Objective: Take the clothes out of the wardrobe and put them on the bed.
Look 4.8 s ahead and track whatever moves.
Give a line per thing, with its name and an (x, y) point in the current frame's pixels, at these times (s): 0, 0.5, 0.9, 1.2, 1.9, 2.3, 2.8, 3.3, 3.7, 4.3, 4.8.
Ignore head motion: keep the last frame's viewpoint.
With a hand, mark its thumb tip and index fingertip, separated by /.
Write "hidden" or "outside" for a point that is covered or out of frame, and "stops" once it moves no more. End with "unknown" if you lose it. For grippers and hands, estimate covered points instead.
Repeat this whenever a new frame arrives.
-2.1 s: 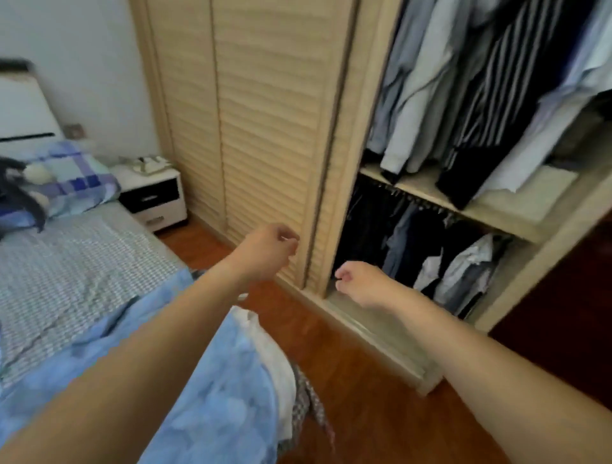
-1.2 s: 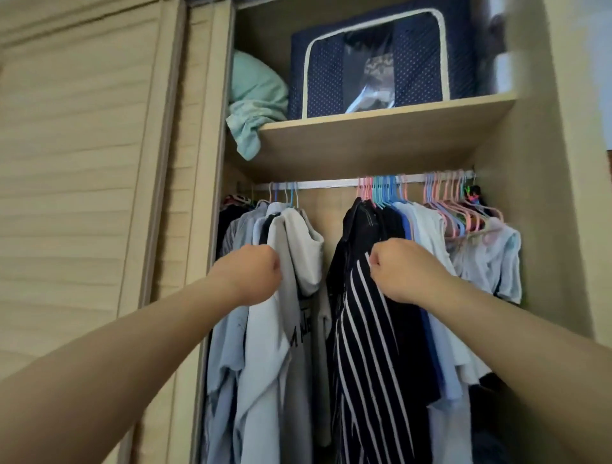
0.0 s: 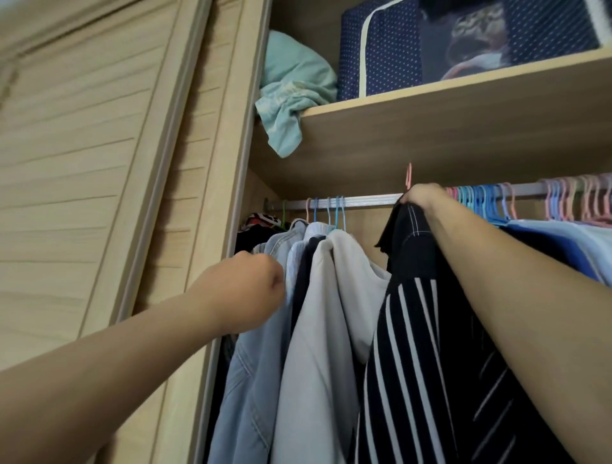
black shirt with bold white stripes: (409, 364) outside outside outside (252, 423) (245, 420) (234, 413) outside hidden hidden hidden
light grey printed hoodie: (325, 354) (325, 354) (325, 354) (325, 354) (363, 308) (391, 325) (389, 308) outside hidden hidden hidden
left hand: (274, 280)/(265, 296) (290, 362)/(298, 363) (86, 277)/(101, 254) (180, 330)/(168, 330) (225, 301)/(226, 297) (227, 306)/(228, 302) (225, 305)/(227, 302) (216, 385)/(208, 386) unknown
right hand: (401, 201)/(401, 200) (175, 421)/(212, 378) (295, 272)/(292, 273) (310, 370)/(304, 389) (352, 245)/(356, 241) (376, 260)/(394, 259) (377, 225)/(391, 217) (390, 359)/(390, 345) unknown

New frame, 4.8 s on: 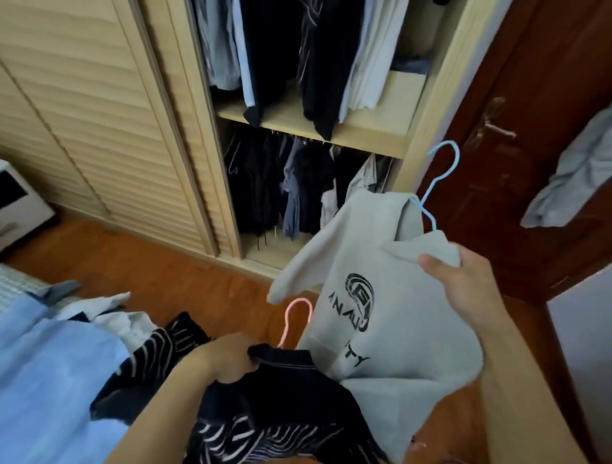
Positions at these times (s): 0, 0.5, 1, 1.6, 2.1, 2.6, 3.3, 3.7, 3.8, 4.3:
black shirt with bold white stripes: (273, 421) (312, 342) (417, 295) (392, 392) (359, 424) (320, 346) outside outside outside outside
light grey printed hoodie: (382, 320) (561, 303) (573, 314) (482, 392) (404, 337) (429, 369) outside outside outside outside
left hand: (256, 358)/(257, 362) (310, 261)/(310, 263) (473, 192)/(469, 196) (418, 283)/(422, 302) (356, 248)/(365, 253) (268, 74)/(284, 84) unknown
right hand: (413, 254)/(416, 250) (578, 225)/(582, 221) (513, 211)/(507, 205) (410, 342)/(410, 311) (362, 375)/(363, 359) (325, 306)/(316, 275) outside outside outside outside

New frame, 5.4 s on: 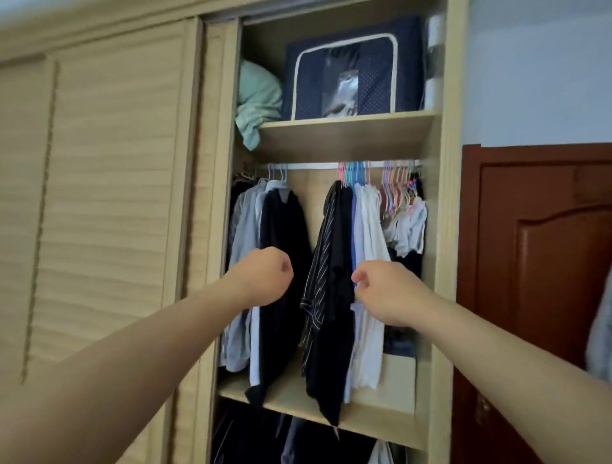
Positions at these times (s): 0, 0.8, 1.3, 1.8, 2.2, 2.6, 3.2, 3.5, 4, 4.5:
black pinstriped shirt: (323, 268) (323, 268) (319, 245) (313, 240) (277, 248) (229, 275) (232, 271) (232, 268) stops
black sweatshirt with red and white patch: (280, 301) (280, 301) (280, 301) (280, 301) (280, 301) (280, 301) (282, 229) (302, 230) (306, 234) (310, 235)
left hand: (287, 270)/(290, 282) (270, 227)/(267, 232) (267, 218)/(265, 221) (254, 216)/(254, 220) (261, 221)/(262, 227) (214, 215)/(218, 214) (232, 214)/(228, 192) stops
right hand: (359, 286)/(350, 283) (325, 204)/(326, 202) (313, 199)/(311, 199) (306, 176)/(304, 174) (227, 235)/(236, 231) (256, 201)/(258, 213) (264, 190)/(264, 190) (295, 188)/(299, 184) (286, 191)/(290, 193) (294, 177)/(299, 177)

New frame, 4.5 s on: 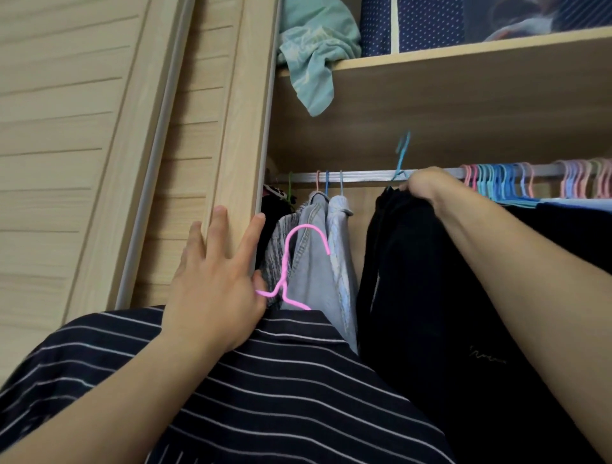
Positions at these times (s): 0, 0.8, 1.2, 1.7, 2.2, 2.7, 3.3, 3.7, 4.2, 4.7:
black sweatshirt with red and white patch: (416, 316) outside hidden hidden hidden hidden hidden hidden hidden hidden
left hand: (261, 272)/(256, 210) outside unknown
right hand: (398, 187)/(403, 189) outside unknown

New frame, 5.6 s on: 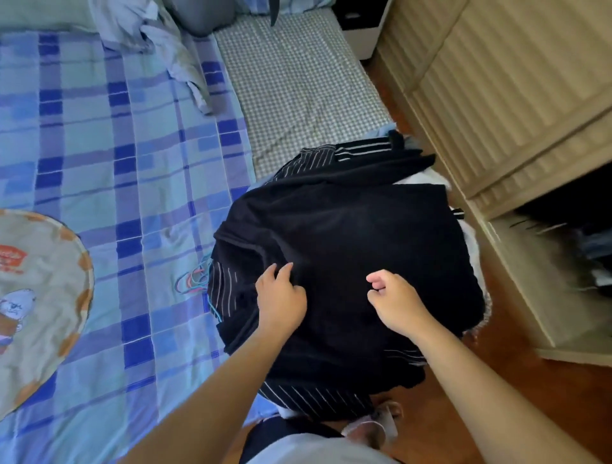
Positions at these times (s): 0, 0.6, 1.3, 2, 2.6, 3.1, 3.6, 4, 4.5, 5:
left hand: (291, 288)/(284, 266) outside unknown
right hand: (369, 290)/(364, 277) outside unknown

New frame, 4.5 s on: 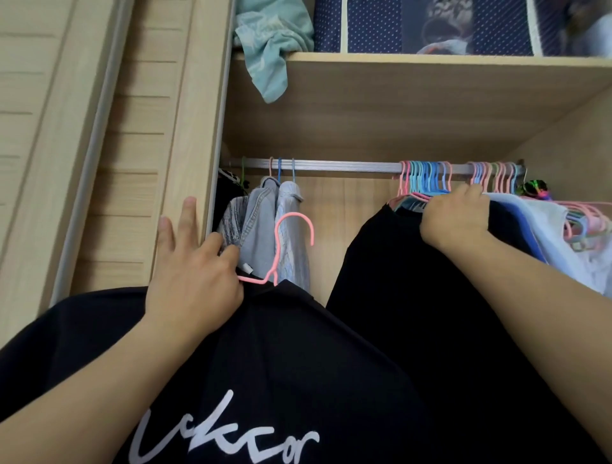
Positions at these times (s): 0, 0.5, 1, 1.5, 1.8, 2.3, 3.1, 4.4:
black T-shirt with white script: (239, 411) (239, 402) (229, 398) outside outside hidden hidden hidden
plain black V-neck T-shirt: (430, 325) (398, 314) (394, 300) outside hidden hidden hidden hidden
left hand: (221, 273)/(212, 267) (222, 273)/(213, 266) (217, 275)/(209, 265) (210, 290)/(205, 288) (152, 343)/(151, 325) unknown
right hand: (437, 217)/(451, 208) (379, 207)/(381, 209) (360, 182)/(367, 182) (486, 396)/(475, 386) outside unknown

